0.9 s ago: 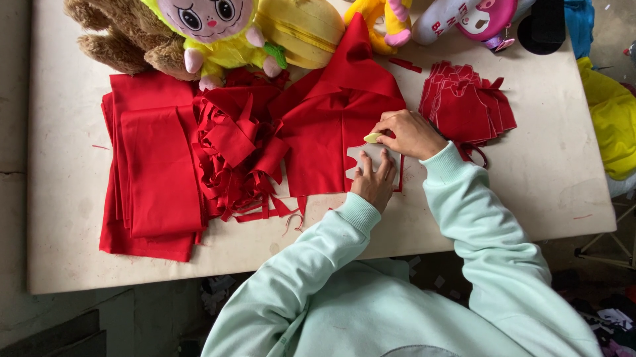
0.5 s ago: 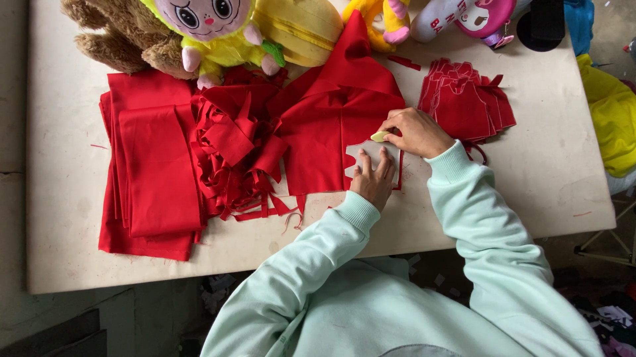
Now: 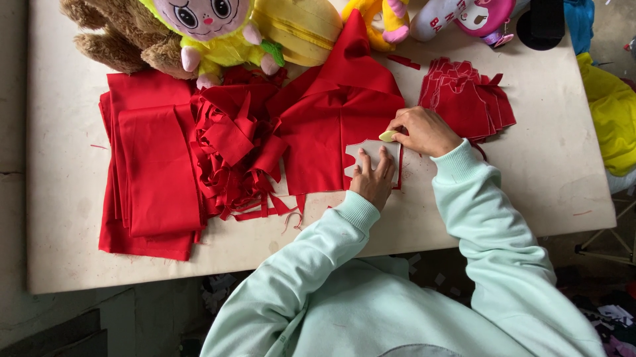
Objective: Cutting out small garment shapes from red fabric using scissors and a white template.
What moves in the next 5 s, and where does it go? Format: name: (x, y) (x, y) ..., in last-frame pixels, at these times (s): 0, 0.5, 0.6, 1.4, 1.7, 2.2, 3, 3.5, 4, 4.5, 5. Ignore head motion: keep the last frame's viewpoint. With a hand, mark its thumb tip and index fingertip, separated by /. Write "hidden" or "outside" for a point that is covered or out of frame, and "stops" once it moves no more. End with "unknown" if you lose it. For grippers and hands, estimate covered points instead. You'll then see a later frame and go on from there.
pale yellow tailor's chalk: (388, 136) (394, 136) (396, 136) (369, 134) (378, 136) (401, 135) (409, 144) (408, 146) (406, 166) (409, 146) (406, 166)
left hand: (391, 184)/(389, 157) (391, 184)/(389, 157) (391, 183)/(389, 157) (391, 184)/(390, 157) (391, 184)/(390, 157) (394, 179)/(389, 152) (386, 171)/(389, 155) (391, 177)/(392, 151) (392, 180)/(395, 148) stops
right hand: (394, 135)/(391, 134) (401, 134)/(398, 133) (402, 134)/(398, 133) (374, 137)/(374, 131) (384, 137)/(382, 133) (405, 137)/(401, 133) (413, 142)/(412, 132) (413, 144)/(413, 135) (410, 166)/(409, 156) (412, 144)/(412, 135) (408, 164)/(411, 155)

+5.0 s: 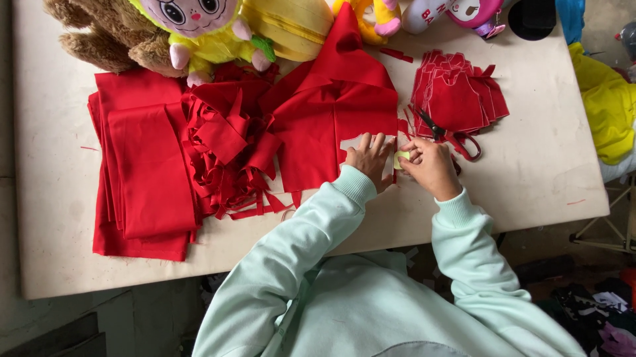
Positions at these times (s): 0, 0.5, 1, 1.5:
pale yellow tailor's chalk: (400, 160) (400, 170) (400, 180) (407, 166)
right hand: (403, 157)/(405, 148) (400, 171)/(402, 164) (401, 183)/(400, 175) (409, 167)/(409, 151)

